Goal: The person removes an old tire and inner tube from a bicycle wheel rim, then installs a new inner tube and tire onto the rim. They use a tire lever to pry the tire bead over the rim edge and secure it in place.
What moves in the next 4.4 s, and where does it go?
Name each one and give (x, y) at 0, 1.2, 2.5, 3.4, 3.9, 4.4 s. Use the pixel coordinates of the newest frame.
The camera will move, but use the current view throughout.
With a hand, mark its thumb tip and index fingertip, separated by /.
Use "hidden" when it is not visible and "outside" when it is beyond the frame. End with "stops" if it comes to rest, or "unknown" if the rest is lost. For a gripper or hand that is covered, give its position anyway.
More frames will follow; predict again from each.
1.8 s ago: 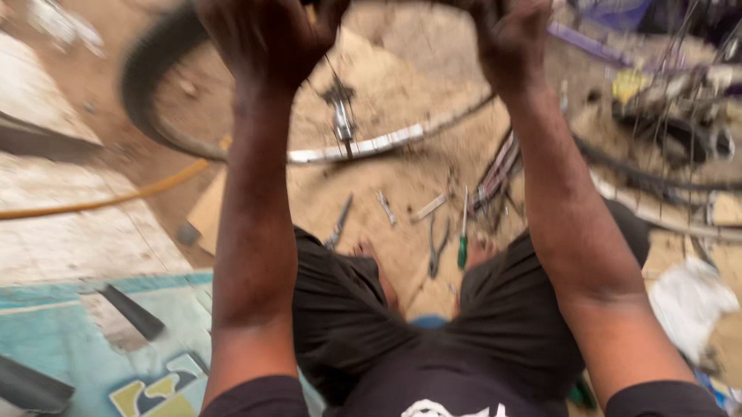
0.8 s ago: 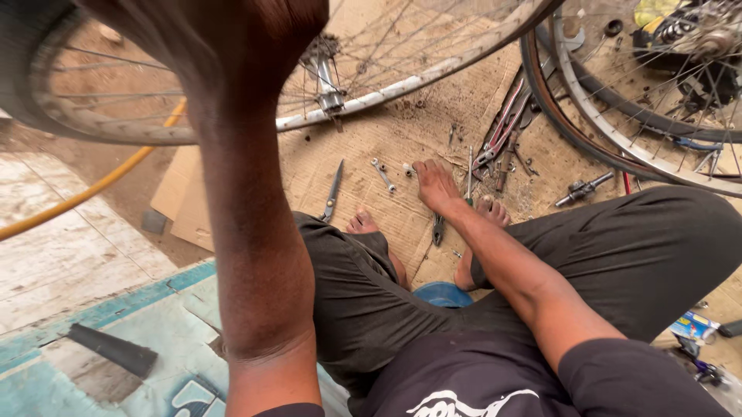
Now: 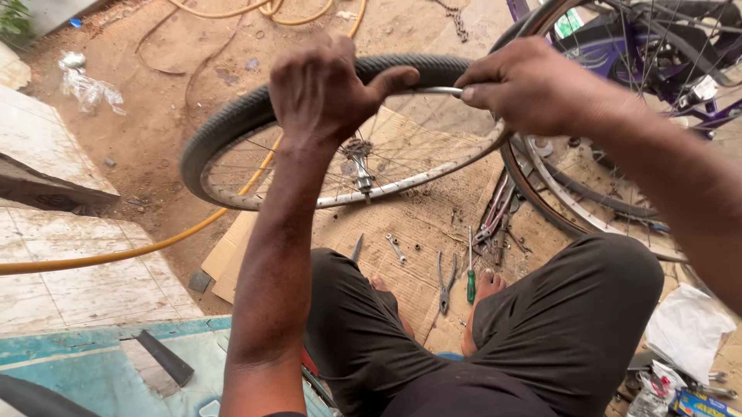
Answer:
bicycle wheel with black tire: (354, 139) (347, 135) (362, 110) (395, 119) (412, 140) (435, 169)
metal tire lever: (443, 90) (415, 126) (399, 92) (334, 99) (407, 126) (438, 197)
green-handled screwdriver: (471, 272) (471, 272) (471, 272) (501, 211) (591, 150) (644, 129)
left hand: (410, 81)/(338, 85) (396, 146)/(380, 137) (411, 83)/(422, 76) (373, 97)/(378, 89) (448, 137)/(449, 101) (482, 200)/(470, 158)
right hand: (467, 98)/(466, 99) (399, 124)/(398, 120) (477, 234)/(485, 237) (516, 180)/(517, 178) (619, 178)/(617, 148) (703, 135)/(665, 123)

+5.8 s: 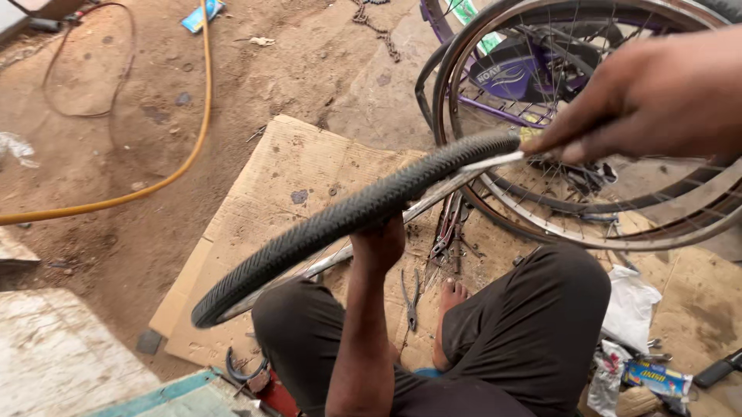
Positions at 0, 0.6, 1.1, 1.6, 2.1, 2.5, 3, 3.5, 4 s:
bicycle wheel with black tire: (362, 220) (353, 219) (344, 228) (354, 232) (349, 209) (340, 219) (350, 269) (380, 238) (359, 236)
metal tire lever: hidden hidden hidden hidden hidden (313, 230) (365, 218) (424, 204) (491, 188)
green-handled screwdriver: (516, 156) (396, 230) (520, 207) (546, 165) (460, 211) (398, 239) (394, 268) (390, 293) (390, 293)
left hand: (395, 208)/(402, 203) (381, 201)/(392, 199) (356, 215)/(366, 212) (382, 225)/(382, 211) (381, 194)/(392, 192) (344, 207)/(334, 201) (392, 240)/(329, 193) (412, 224)/(393, 204) (357, 233)/(351, 172)
right hand: (571, 168)/(534, 163) (391, 241)/(391, 221) (559, 235)/(527, 207) (597, 152)/(569, 153) (448, 257)/(450, 218) (399, 249)/(398, 241) (368, 284)/(371, 272) (370, 251)/(366, 228) (516, 209)/(496, 193)

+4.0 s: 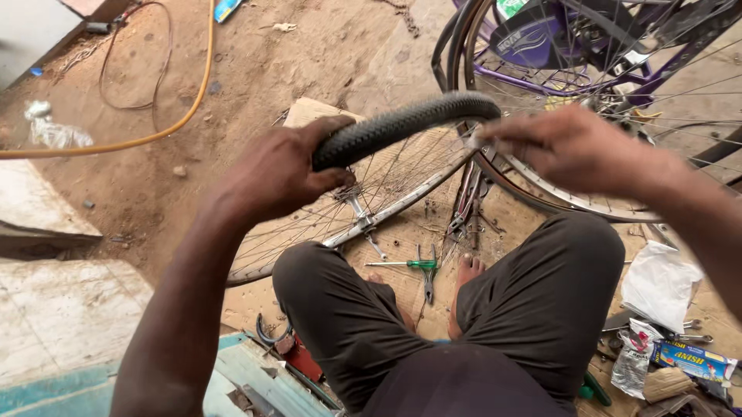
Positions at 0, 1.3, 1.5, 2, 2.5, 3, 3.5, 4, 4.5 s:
bicycle wheel with black tire: (350, 185) (316, 187) (315, 190) (324, 188) (315, 180) (299, 159) (302, 171) (315, 175) (341, 135)
metal tire lever: (478, 139) (419, 114) (407, 137) (419, 157) (436, 137) (436, 125) (447, 120) (424, 107) (347, 216)
left hand: (346, 181)/(343, 127) (292, 163)/(309, 125) (335, 162)/(317, 124) (374, 181)/(390, 124) (362, 169)/(380, 113) (339, 151)/(358, 102) (364, 143)/(381, 111) (278, 169)/(249, 136) (255, 132)/(225, 158)
right hand: (501, 157)/(485, 145) (428, 122)/(434, 128) (424, 142)/(429, 144) (443, 161)/(452, 158) (452, 144)/(447, 132) (459, 128)/(460, 119) (459, 123)/(460, 123) (420, 119)/(418, 121) (354, 210)/(348, 206)

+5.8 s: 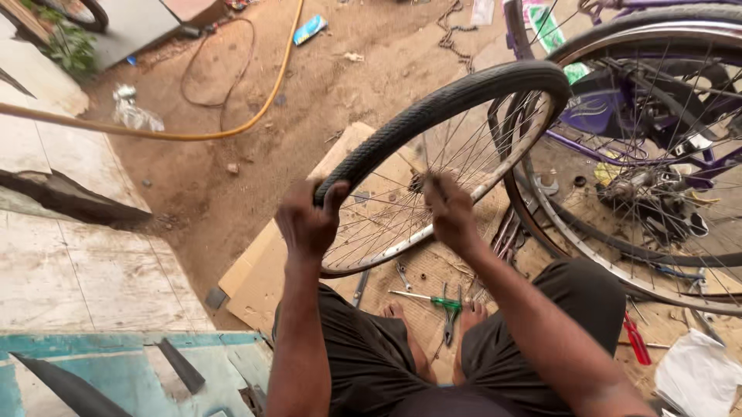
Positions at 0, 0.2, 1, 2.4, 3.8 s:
bicycle wheel with black tire: (427, 168) (418, 172) (409, 173) (402, 158) (393, 168)
metal tire lever: (415, 163) (399, 235) (452, 118) hidden hidden
left hand: (348, 179)/(325, 177) (335, 170)/(310, 189) (435, 115)/(399, 138) (448, 108)/(449, 100) (337, 227)/(301, 205)
right hand: (427, 192)/(422, 189) (410, 239)/(405, 226) (486, 112)/(479, 115) (342, 184)/(338, 180) (363, 289)/(362, 286)

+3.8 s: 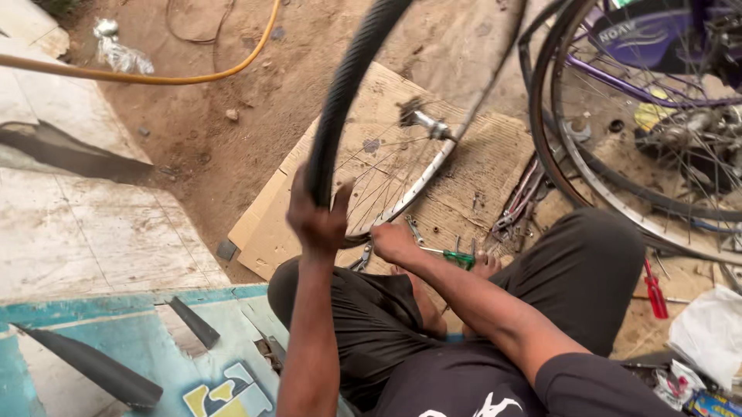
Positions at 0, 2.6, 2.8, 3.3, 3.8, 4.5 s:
bicycle wheel with black tire: (415, 110) hidden (394, 93) (386, 115) (394, 77) (382, 76)
black rubber inner tube: hidden hidden hidden hidden (387, 119) (348, 119)
right hand: (377, 240)/(376, 237) (412, 204)/(414, 204) (398, 218)/(399, 214) (366, 65)/(357, 79) (383, 67)/(368, 72) (324, 96)/(324, 108)

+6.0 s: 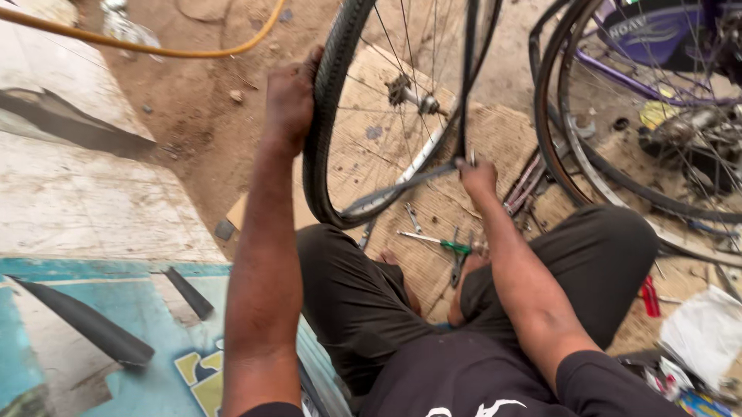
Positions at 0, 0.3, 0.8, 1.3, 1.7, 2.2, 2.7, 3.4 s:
bicycle wheel with black tire: (402, 90) (407, 85) (395, 75) (412, 92) (427, 93) (403, 71) (410, 53) (439, 115)
black rubber inner tube: (461, 156) (449, 113) (455, 88) (445, 176) (471, 125) (425, 140) (437, 86) hidden
left hand: (314, 50)/(329, 86) (323, 52)/(342, 89) (300, 56)/(307, 71) (324, 45)/(323, 72) (380, 139)/(344, 111) (378, 30)/(355, 20) outside/(398, 16) (421, 48)/(436, 64)
right hand: (456, 153)/(463, 165) (481, 19)/(499, 13) (462, 2)/(464, 19) (421, 199)/(425, 195) (469, 101)/(466, 102) (421, 84)/(427, 67) (392, 79)/(401, 77) unknown

